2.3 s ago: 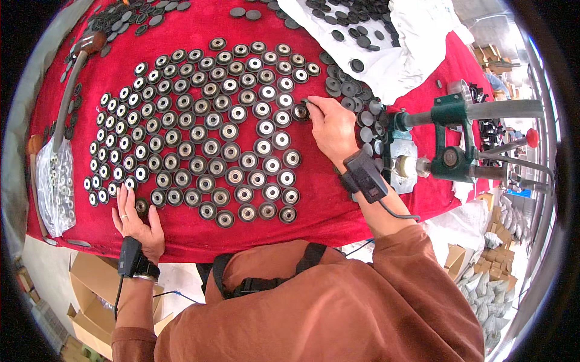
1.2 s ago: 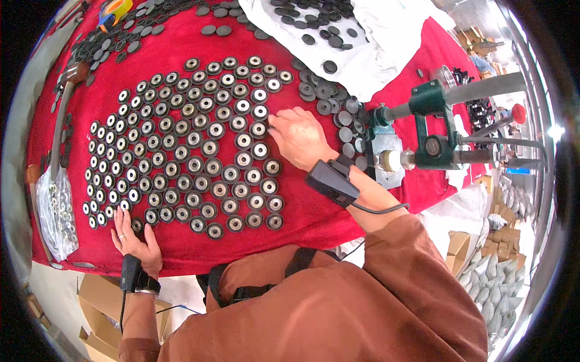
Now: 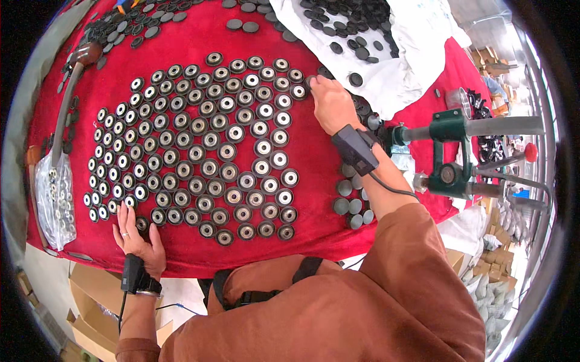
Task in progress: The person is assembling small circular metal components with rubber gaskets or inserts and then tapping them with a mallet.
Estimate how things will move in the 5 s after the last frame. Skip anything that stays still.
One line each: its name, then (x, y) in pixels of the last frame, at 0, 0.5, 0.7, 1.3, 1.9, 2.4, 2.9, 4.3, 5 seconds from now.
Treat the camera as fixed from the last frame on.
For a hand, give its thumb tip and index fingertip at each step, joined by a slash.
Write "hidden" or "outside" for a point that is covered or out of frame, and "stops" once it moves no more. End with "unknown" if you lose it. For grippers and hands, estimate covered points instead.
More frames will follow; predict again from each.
mallet with amber head and grey handle: (68, 100) (68, 100) (68, 100) (68, 100) (68, 100) (68, 100) (68, 100) (69, 97) (48, 128)
black wheel with metal bearing: hidden hidden hidden hidden hidden (299, 98) (306, 118) (156, 219) (170, 247)
right hand: (315, 93)/(312, 83) (315, 91)/(314, 85) (307, 97)/(307, 94) (333, 98)/(335, 89) (299, 103)/(297, 93) (310, 101)/(316, 91) (298, 126)/(309, 110) (155, 219)/(159, 208) (170, 244)/(176, 236)

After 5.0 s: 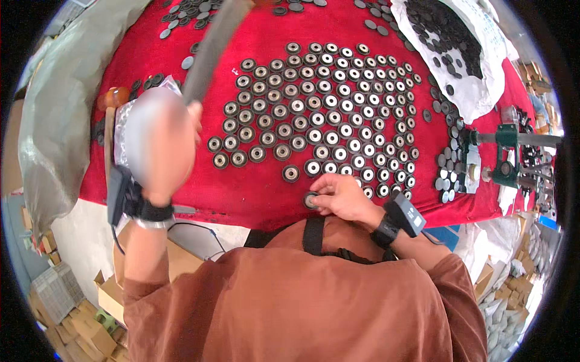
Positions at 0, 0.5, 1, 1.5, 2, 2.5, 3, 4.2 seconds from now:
mallet with amber head and grey handle: (210, 50) (215, 213) (241, 217) (204, 200) (191, 139) (234, 191) (236, 193) (202, 169)
black wheel with metal bearing: (313, 200) (303, 188) (292, 176) stops
left hand: (196, 107)/(195, 106) (221, 273)/(221, 264) (242, 265)/(234, 260) (218, 257)/(217, 255) (198, 199)/(202, 202) (229, 242)/(228, 236) (231, 241)/(231, 236) (203, 224)/(206, 219)
right hand: (311, 198)/(312, 192) (278, 188)/(274, 174) (319, 195)/(317, 190) (345, 184)/(343, 181) (385, 184)/(381, 183) (366, 184)/(363, 182) (369, 182)/(366, 180) (364, 188)/(362, 187)

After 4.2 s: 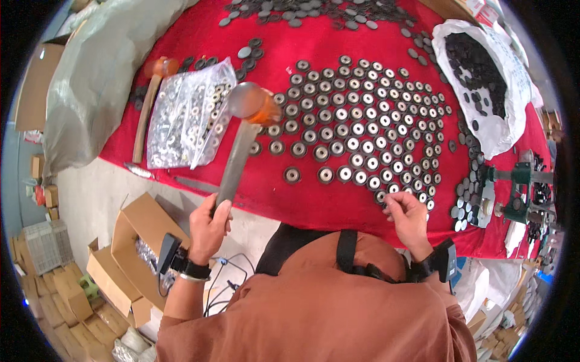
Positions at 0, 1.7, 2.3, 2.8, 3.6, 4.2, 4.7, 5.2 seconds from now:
mallet with amber head and grey handle: (240, 149) (279, 42) (274, 44) stops
black wheel with metal bearing: hidden (450, 109) (450, 109) (450, 109) (443, 109) (440, 138) stops
left hand: (228, 203)/(230, 200) (251, 103)/(251, 87) (230, 164)/(215, 154) (226, 162)/(210, 160) (229, 161)/(209, 162) (235, 158)/(211, 161) stops
right hand: (388, 200)/(386, 199) (451, 198)/(450, 197) (490, 179)/(492, 178) (475, 165)/(478, 161) (442, 112)/(445, 107) (447, 151)/(452, 144) (450, 143)/(450, 138) (453, 142)/(453, 137)

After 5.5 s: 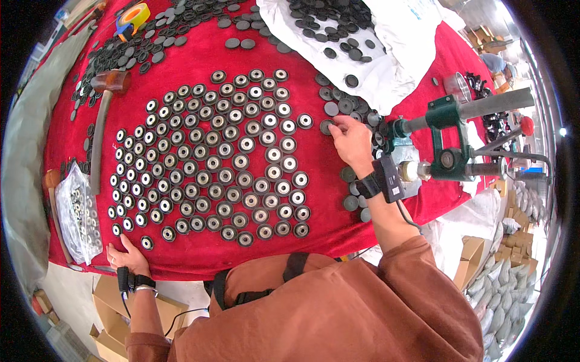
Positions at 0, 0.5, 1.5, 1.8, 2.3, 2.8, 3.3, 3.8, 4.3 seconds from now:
black round cap: hidden hidden hidden hidden hidden hidden (309, 111) (284, 105) hidden
left hand: (121, 235)/(108, 244) (121, 235)/(108, 243) (121, 235)/(108, 243) (121, 235)/(108, 244) (121, 236)/(108, 244) (121, 235)/(109, 244) (122, 236)/(109, 243) (122, 235)/(109, 243) (100, 182)/(89, 176)
right hand: (331, 126)/(335, 119) (312, 133)/(310, 121) (323, 131)/(327, 125) (314, 125)/(309, 113) (311, 139)/(306, 115) (329, 135)/(333, 130) (311, 111)/(315, 106) (296, 113)/(291, 105) (337, 117)/(339, 109)

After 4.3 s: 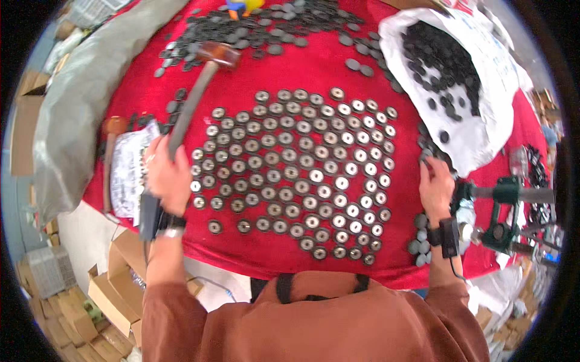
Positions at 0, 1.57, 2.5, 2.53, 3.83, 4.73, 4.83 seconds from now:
mallet with amber head and grey handle: (192, 101) (411, 184) (406, 168) (408, 169) (372, 146) (371, 146) (375, 143)
left hand: (180, 151)/(168, 140) (217, 240)/(224, 243) (294, 248)/(300, 250) stops
right hand: (425, 166)/(428, 159) (412, 168)/(413, 151) (409, 148)/(407, 140) (408, 147)/(407, 139) (367, 125)/(366, 116) (361, 130)/(359, 121) (367, 125)/(365, 115)

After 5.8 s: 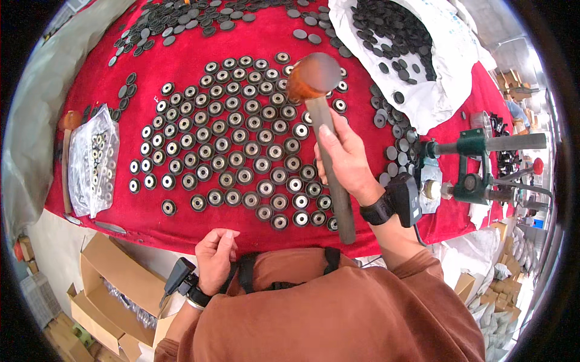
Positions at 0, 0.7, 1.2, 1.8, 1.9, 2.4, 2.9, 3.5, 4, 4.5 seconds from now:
mallet with amber head and grey handle: (326, 138) (352, 173) (223, 119) (102, 98) (102, 102) (106, 103) stops
black round cap: hidden hidden hidden (377, 122) (377, 128) (349, 136) (335, 139) hidden hidden hidden
black round cap: hidden hidden hidden hidden hidden hidden hidden (381, 158) (371, 124) (336, 117)
left hand: (229, 232)/(236, 234) (237, 241)/(244, 240) (236, 227)/(226, 210) (98, 133)/(87, 129) (99, 139)/(89, 136) (141, 209)/(134, 205) stops
right hand: (320, 131)/(317, 111) (348, 162)/(343, 147) (395, 117)/(382, 108) (373, 122)/(380, 115) (370, 130)/(379, 122) (347, 140)/(351, 132) (343, 162)/(337, 138) (386, 158)/(389, 159) (369, 127)/(372, 122) (344, 139)/(340, 122)

